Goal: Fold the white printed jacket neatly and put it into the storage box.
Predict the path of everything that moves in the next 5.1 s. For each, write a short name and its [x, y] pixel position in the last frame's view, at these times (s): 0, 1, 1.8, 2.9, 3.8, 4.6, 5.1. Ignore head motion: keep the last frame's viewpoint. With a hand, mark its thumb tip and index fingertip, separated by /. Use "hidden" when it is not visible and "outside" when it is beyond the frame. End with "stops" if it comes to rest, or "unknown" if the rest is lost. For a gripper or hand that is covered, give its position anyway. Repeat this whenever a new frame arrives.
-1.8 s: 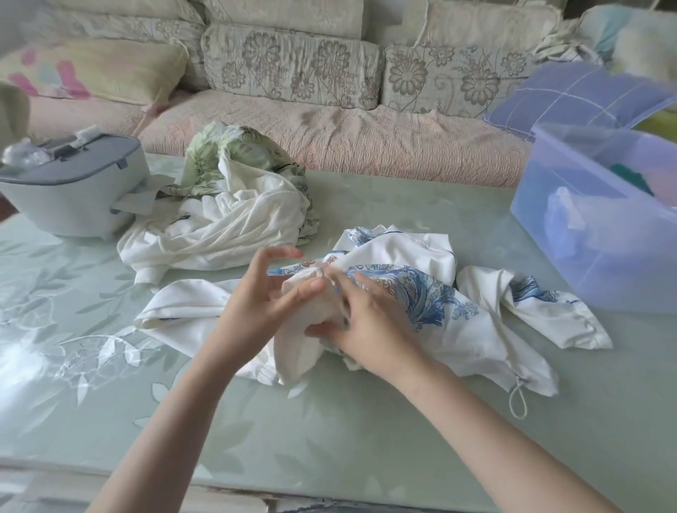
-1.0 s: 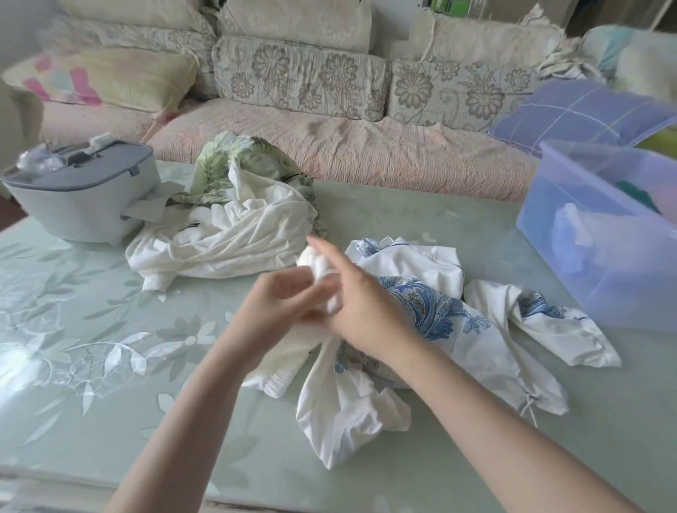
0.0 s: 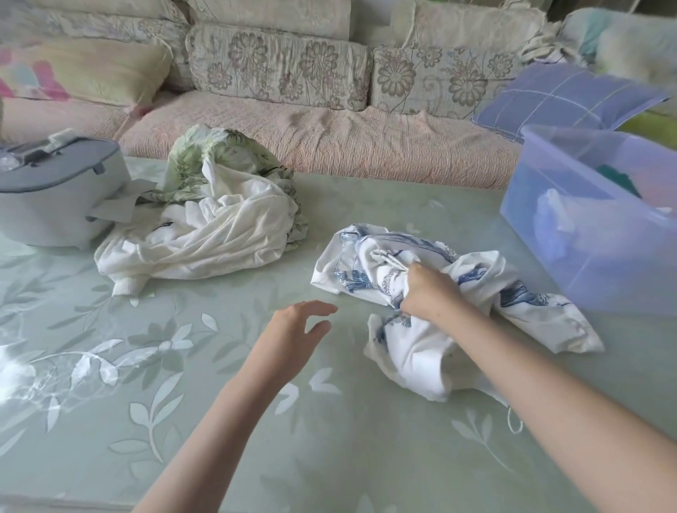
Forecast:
white jacket with blue floral print: [444, 317] [360, 314] [357, 305] [370, 314] [368, 340] [386, 308] [399, 310]
left hand: [325, 317]/[336, 304] [253, 255]/[247, 275] [246, 257]/[223, 254] [307, 342]/[317, 299] [321, 371]/[341, 343] [349, 337]/[344, 291] [278, 288]/[285, 269]
right hand: [403, 298]/[412, 275] [442, 285]/[455, 269] [457, 284]/[453, 233] [396, 395]/[401, 383] [326, 277]/[340, 276] [387, 319]/[389, 288] [430, 367]/[416, 310]

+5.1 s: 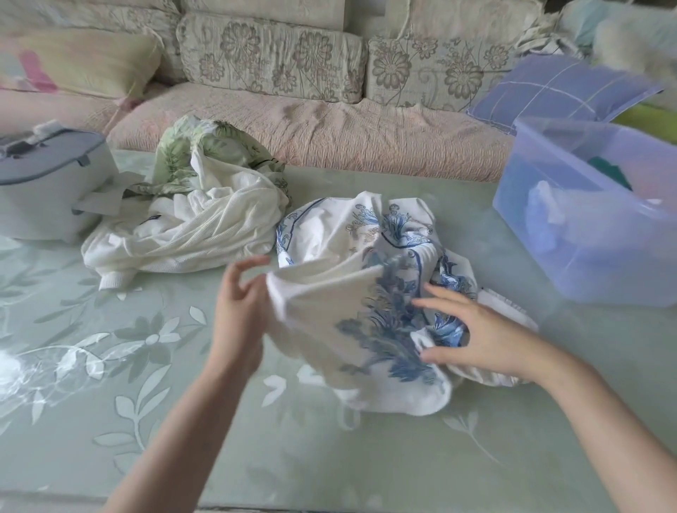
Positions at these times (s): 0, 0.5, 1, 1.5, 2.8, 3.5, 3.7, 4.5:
white jacket with blue floral print: [386, 301] [379, 318] [385, 327] [387, 323] [397, 337] [384, 337] stops
left hand: [265, 281]/[271, 261] [282, 295]/[269, 266] [289, 318]/[285, 295] [407, 403]/[405, 340] [387, 351]/[400, 321] [311, 284]/[299, 296] [272, 232]/[270, 235] [243, 306]/[238, 289]
right hand: [416, 359]/[403, 302] [405, 364]/[411, 360] [486, 298]/[479, 287] [475, 310]/[478, 296] [433, 269]/[432, 272] [381, 309]/[383, 279] [382, 316]/[380, 293] [394, 313]/[388, 302]

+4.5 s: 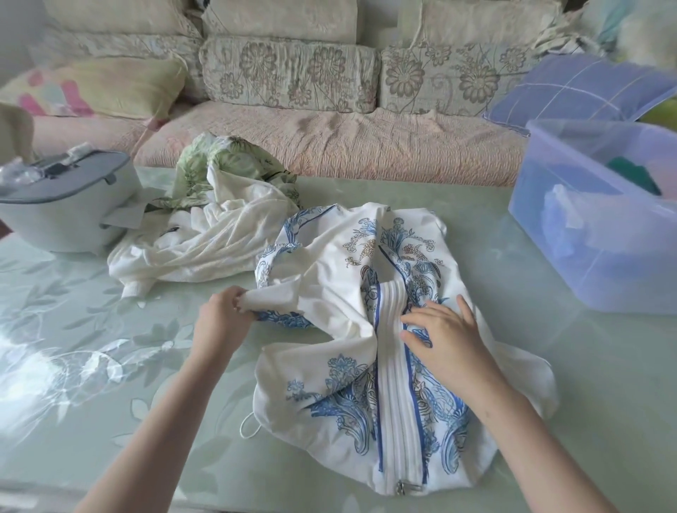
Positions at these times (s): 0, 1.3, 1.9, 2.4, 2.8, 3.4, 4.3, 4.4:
white jacket with blue floral print: [389, 341] [384, 341] [385, 341] [353, 345] [367, 346] [346, 346] [355, 353] [357, 355]
left hand: [253, 314]/[248, 297] [162, 237]/[167, 247] [337, 338]/[314, 328] [227, 321]/[219, 301] [375, 357]/[369, 296] [429, 352]/[402, 328] [357, 303]/[357, 313] [355, 300]/[354, 312]
right hand: [400, 321]/[394, 310] [396, 338]/[396, 316] [467, 319]/[478, 324] [449, 331]/[489, 349] [443, 317]/[451, 322] [450, 321]/[446, 317] [541, 304]/[530, 289] [474, 305]/[471, 294]

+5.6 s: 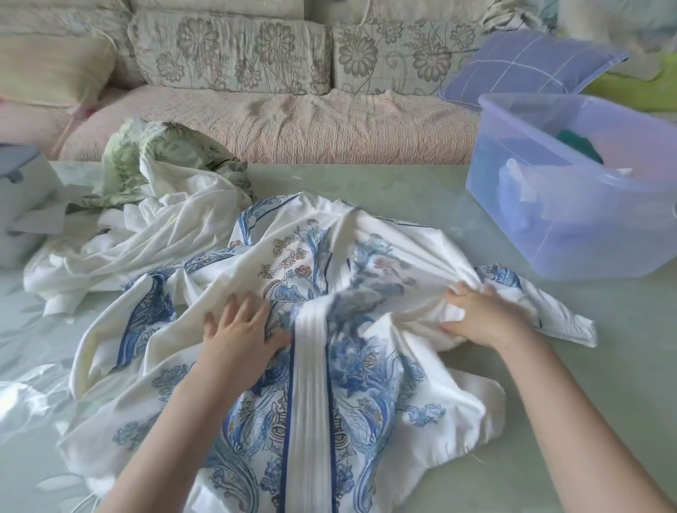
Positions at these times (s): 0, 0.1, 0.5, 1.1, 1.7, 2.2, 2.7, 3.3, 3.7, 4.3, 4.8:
white jacket with blue floral print: [312, 344] [325, 344] [327, 346] [311, 343] [315, 355] [312, 371] [317, 393] [321, 400] [351, 390] [357, 388] [351, 350]
left hand: [289, 324]/[269, 290] [293, 321]/[271, 290] [223, 284]/[210, 266] [170, 267]/[171, 265] [231, 352]/[239, 337] [148, 456]/[107, 442] [82, 448]/[71, 449] outside [199, 502]/outside [181, 424]/[146, 469] [186, 299]/[183, 283]
right hand: [440, 319]/[445, 288] [477, 310]/[471, 289] [386, 311]/[379, 305] [411, 357]/[418, 328] [426, 359]/[435, 347] [454, 462]/[461, 419] [530, 450]/[545, 447] [509, 429]/[540, 452] [532, 390]/[537, 360] [439, 387]/[442, 355] [300, 288]/[292, 271]

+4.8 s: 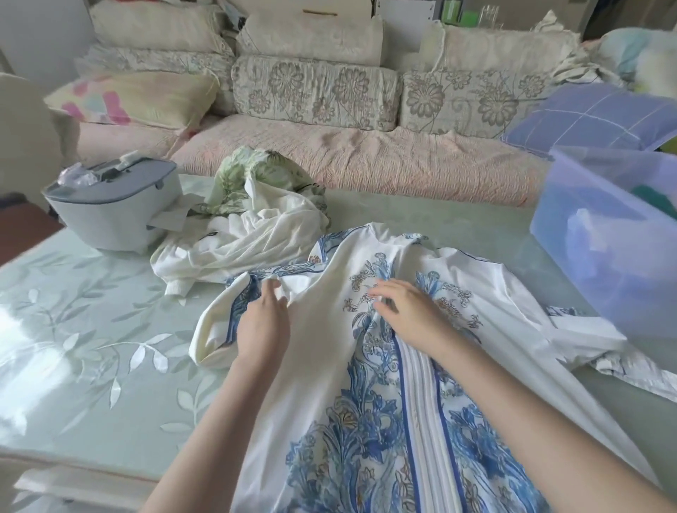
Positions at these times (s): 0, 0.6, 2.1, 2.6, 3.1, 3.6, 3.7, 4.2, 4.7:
white jacket with blue floral print: [413, 365] [408, 363] [389, 361] [399, 353] [391, 358] [393, 362] [395, 362] [403, 340] [407, 346]
left hand: [278, 297]/[275, 284] [271, 302]/[278, 294] [215, 284]/[225, 277] [230, 281]/[219, 286] [289, 326]/[250, 300] [290, 311]/[276, 284] [290, 315]/[263, 290] [317, 301]/[313, 288] [323, 242]/[334, 229]
right hand: [373, 302]/[365, 287] [301, 272]/[304, 260] [272, 218]/[274, 213] [301, 266]/[289, 252] [268, 246]/[271, 245] [275, 272]/[275, 256] [273, 283]/[274, 256] [365, 240]/[363, 235] [455, 254]/[466, 250]

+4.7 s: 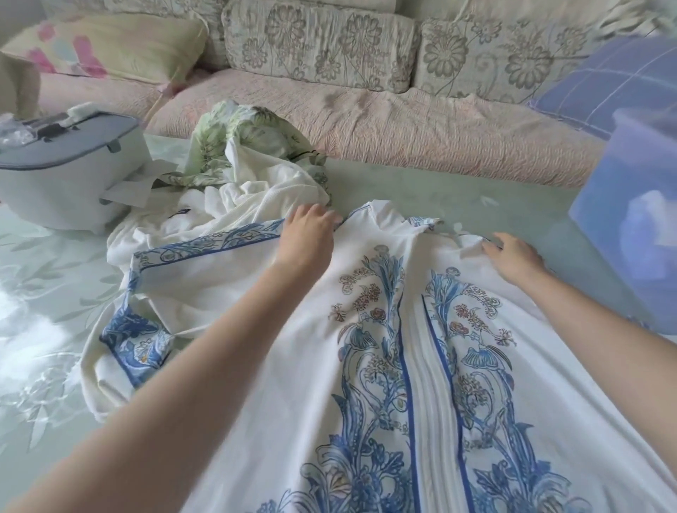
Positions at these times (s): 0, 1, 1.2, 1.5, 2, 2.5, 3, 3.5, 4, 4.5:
white jacket with blue floral print: [421, 354] [421, 350] [417, 351] [417, 352] [414, 347] [417, 347] [423, 366] [424, 393] [434, 413] [430, 431]
left hand: [323, 226]/[337, 209] [396, 239]/[394, 209] [413, 287]/[393, 243] [406, 288]/[388, 246] [379, 268]/[355, 240] [382, 269]/[360, 241] [352, 261]/[347, 257] [385, 270]/[377, 259] [350, 277]/[351, 276] [372, 303]/[362, 286]
right hand: [484, 243]/[497, 237] [503, 248]/[508, 233] [473, 263]/[481, 242] [461, 233]/[470, 221] [392, 242]/[403, 220] [407, 248]/[413, 211] [430, 285]/[417, 279] [406, 251]/[426, 275] [452, 243]/[460, 246] [492, 329]/[492, 331]

